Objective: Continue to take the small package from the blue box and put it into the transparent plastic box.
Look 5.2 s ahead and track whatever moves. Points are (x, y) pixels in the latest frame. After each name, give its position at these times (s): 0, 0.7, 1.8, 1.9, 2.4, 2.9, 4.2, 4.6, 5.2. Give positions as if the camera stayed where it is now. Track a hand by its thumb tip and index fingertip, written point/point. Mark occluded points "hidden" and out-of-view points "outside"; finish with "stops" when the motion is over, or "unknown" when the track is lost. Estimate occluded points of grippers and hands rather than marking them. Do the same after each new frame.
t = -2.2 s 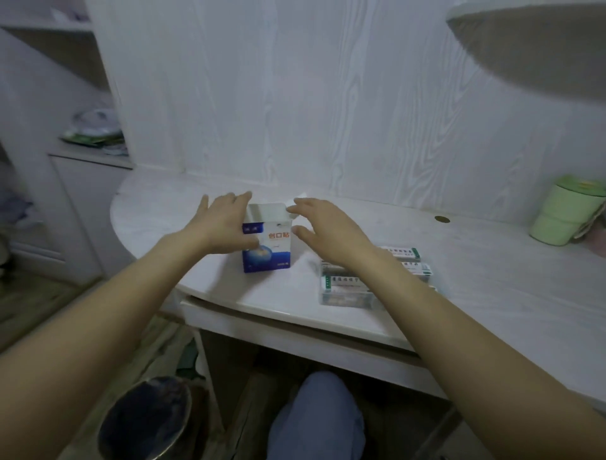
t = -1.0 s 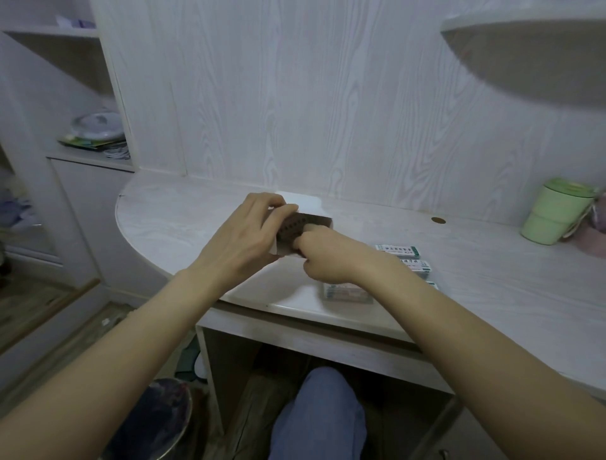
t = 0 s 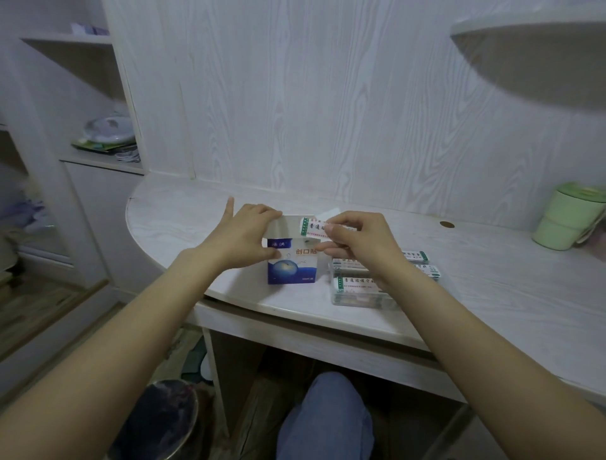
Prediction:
blue and white bandage carton: (292, 254) (294, 254) (294, 254) (294, 254) (292, 255) (310, 238) (317, 240) (320, 245) (311, 237)
white and green bandage packet: (318, 228) (424, 281) (417, 292) (418, 292) hidden hidden hidden hidden hidden
left hand: (282, 251)/(282, 205) (390, 274)/(409, 254) (394, 274)/(408, 266) (382, 259)/(397, 246) (288, 258)/(283, 199) (294, 273)/(298, 204) (317, 249)/(306, 202) (317, 254)/(308, 204) (307, 256)/(296, 199)
right hand: (325, 226)/(323, 229) (428, 272)/(426, 270) (418, 274)/(418, 281) (419, 253)/(413, 258) (335, 237)/(320, 216) (324, 243)/(305, 238) (320, 258)/(318, 269) (315, 268)/(310, 263) (299, 261)/(293, 258)

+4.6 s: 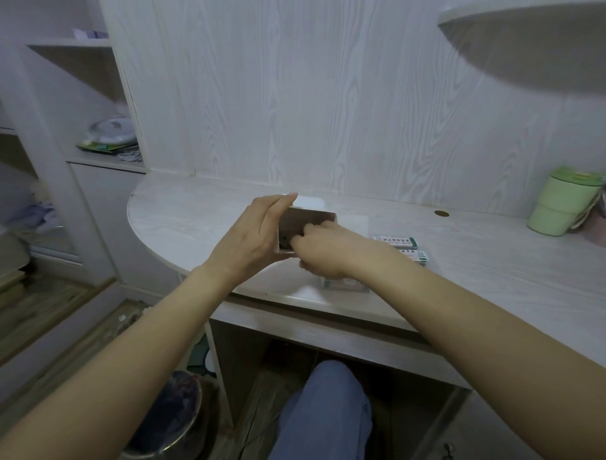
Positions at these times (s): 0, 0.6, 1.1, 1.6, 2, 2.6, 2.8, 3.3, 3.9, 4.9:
blue and white bandage carton: (303, 228) (296, 222) (295, 224) (277, 218) (279, 243) stops
white and green bandage packet: hidden hidden hidden (273, 219) (296, 197) (344, 227) (368, 239) (417, 263) (416, 274) (414, 274)
white and green bandage packet: hidden hidden hidden (290, 211) (317, 190) (381, 215) (434, 232) (442, 244) (437, 250) (431, 236)
white and green bandage packet: hidden hidden hidden hidden (328, 188) (389, 215) (422, 236) (428, 243) (424, 250) (418, 247)
left hand: (302, 238)/(292, 190) (294, 242)/(281, 186) (293, 248)/(281, 191) (272, 246)/(265, 187) (278, 244)/(272, 194) (348, 198)/(349, 208) (375, 198)/(378, 217) (404, 259)/(401, 255) (401, 270)/(393, 269) (419, 234)/(420, 234)
right hand: (302, 252)/(298, 248) (287, 246)/(282, 244) (293, 247)/(285, 245) (280, 225)/(282, 228) (297, 193)/(297, 186) (362, 208)/(354, 213) (409, 219)/(391, 225) (425, 256)/(419, 255) (422, 269)/(417, 266) (408, 258)/(408, 255)

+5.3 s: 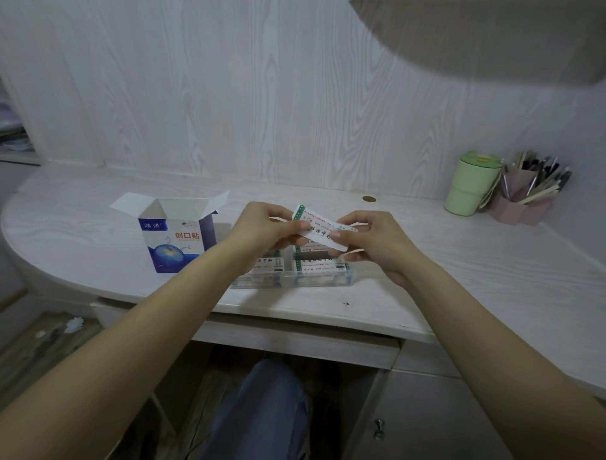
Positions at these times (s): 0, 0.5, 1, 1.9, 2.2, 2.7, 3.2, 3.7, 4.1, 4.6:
white and green bandage packet: (323, 227) (322, 236) (321, 259) (320, 264) hidden hidden hidden hidden hidden hidden
white and green bandage packet: (321, 237) (317, 249) (283, 214) (313, 233) (320, 252) (316, 264) stops
left hand: (307, 226)/(304, 227) (299, 240)/(298, 234) (260, 210)/(273, 204) (306, 225)/(310, 226) (303, 245)/(307, 239) (304, 255)/(308, 250) (312, 261)/(303, 254) (311, 260)/(302, 254) (311, 260)/(301, 255) (287, 212)/(286, 214)
right hand: (330, 235)/(331, 229) (336, 237)/(332, 236) (336, 253)/(327, 246) (326, 227)/(323, 231) (330, 242)/(328, 240) (328, 255)/(328, 256) (327, 260)/(331, 261) (324, 262)/(328, 261) (324, 262)/(327, 264) (314, 230)/(335, 249)

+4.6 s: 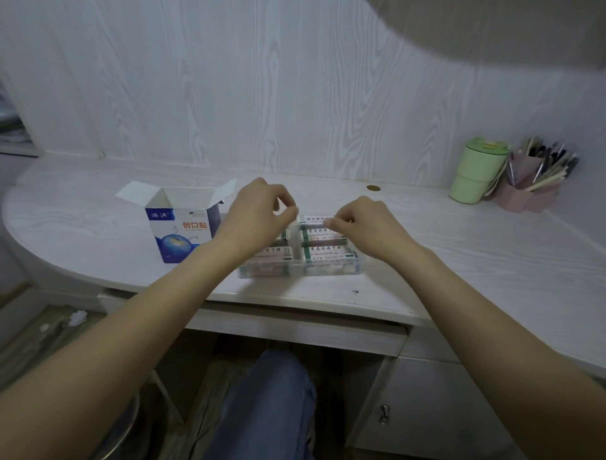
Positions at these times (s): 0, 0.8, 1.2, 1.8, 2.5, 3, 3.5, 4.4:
blue and white bandage carton: (182, 229) (182, 216) (178, 197) (174, 191) (185, 196) (188, 194) (184, 241) (178, 229)
small bunch of bandage packets: hidden hidden (169, 215) hidden hidden (176, 212) (144, 191) (301, 218)
left hand: (296, 200)/(295, 202) (166, 227)/(162, 178) (154, 230)/(148, 175) (195, 219)/(208, 203) (188, 217)/(209, 205) (186, 218)/(193, 213) (149, 179)/(153, 180) (282, 221)/(284, 200)
right hand: (323, 218)/(344, 236) (199, 222)/(236, 154) (199, 227)/(203, 174) (205, 225)/(190, 166) (218, 228)/(200, 171) (204, 224)/(202, 172) (195, 244)/(199, 212) (320, 209)/(312, 206)

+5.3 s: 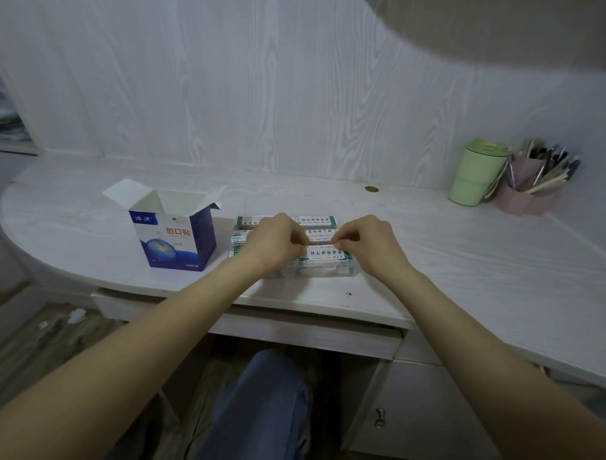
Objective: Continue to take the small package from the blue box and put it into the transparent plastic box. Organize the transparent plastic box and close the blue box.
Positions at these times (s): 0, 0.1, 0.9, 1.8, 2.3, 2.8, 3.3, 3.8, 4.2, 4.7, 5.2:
left hand: (303, 248)/(309, 246) (304, 247)/(309, 242) (301, 221)/(299, 213) (280, 204)/(283, 210) (264, 153)/(257, 99) (249, 151)/(257, 127) (248, 226)/(261, 203) (243, 247)/(257, 218) (263, 262)/(264, 255) (252, 254)/(256, 247) (254, 252)/(255, 253)
right hand: (338, 242)/(331, 242) (338, 243)/(332, 245) (344, 215)/(340, 222) (333, 214)/(334, 207) (344, 206)/(331, 190) (336, 172)/(340, 142) (332, 226)/(319, 209) (326, 264)/(316, 237) (320, 264)/(315, 249) (329, 267)/(317, 240) (328, 264)/(322, 245)

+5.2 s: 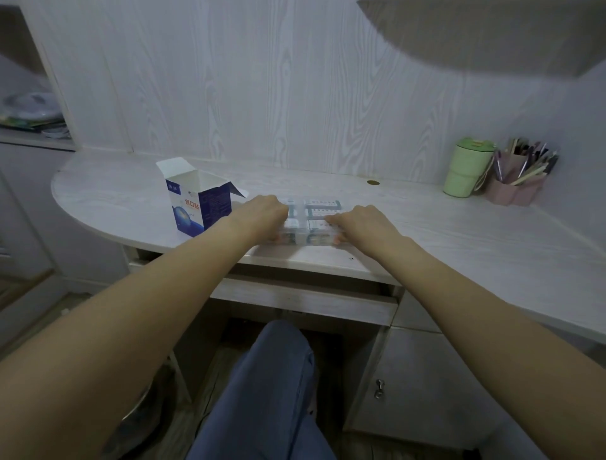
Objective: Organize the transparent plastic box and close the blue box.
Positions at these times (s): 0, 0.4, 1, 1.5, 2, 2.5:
blue and white bandage carton: (200, 205) (200, 205) (200, 205) (200, 206) (81, 227) (40, 352)
left hand: (272, 222)/(273, 224) (272, 223)/(272, 226) (272, 192)/(281, 179) (184, 171)/(167, 148) (54, 195)/(13, 158) (13, 343)/outside
right hand: (334, 234)/(329, 220) (334, 229)/(332, 220) (306, 209)/(298, 187) (188, 198)/(230, 160) (75, 194)/(125, 172) (37, 334)/(47, 329)

